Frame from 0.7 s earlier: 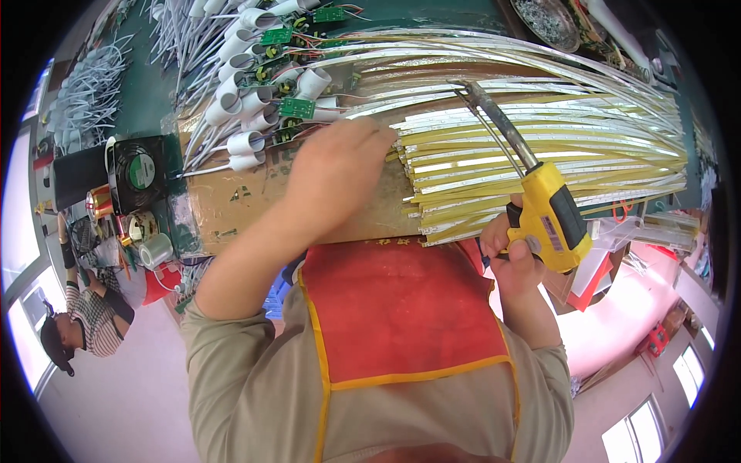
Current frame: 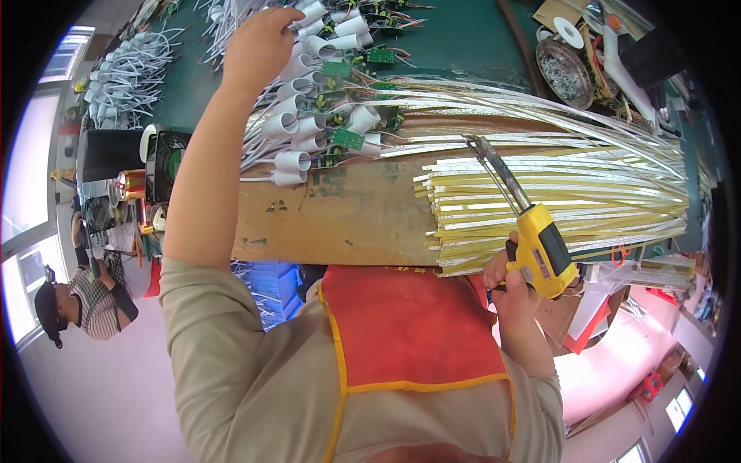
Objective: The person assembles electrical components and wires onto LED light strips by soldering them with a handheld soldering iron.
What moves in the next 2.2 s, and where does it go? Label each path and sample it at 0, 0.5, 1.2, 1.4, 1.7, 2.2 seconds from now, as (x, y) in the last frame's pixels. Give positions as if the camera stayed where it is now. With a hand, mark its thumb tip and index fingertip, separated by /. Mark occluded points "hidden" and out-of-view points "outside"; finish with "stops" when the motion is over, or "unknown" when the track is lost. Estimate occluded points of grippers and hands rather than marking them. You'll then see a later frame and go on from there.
yellow soldering gun: (534, 229) (530, 227) (530, 226) (525, 229) (525, 233) (510, 231)
white socket with circuit board and wires: hidden (279, 20) (347, 188) (341, 192) (343, 191) (348, 190)
left hand: (286, 28)/(291, 10) (279, 25)/(282, 6) (359, 212)/(365, 195) (380, 200)/(391, 183) (384, 188)/(395, 177) (394, 181)/(405, 173)
right hand: (512, 278)/(511, 230) (507, 277)/(509, 230) (505, 278)/(507, 229) (499, 284)/(503, 234) (500, 287)/(503, 238) (486, 283)/(490, 239)

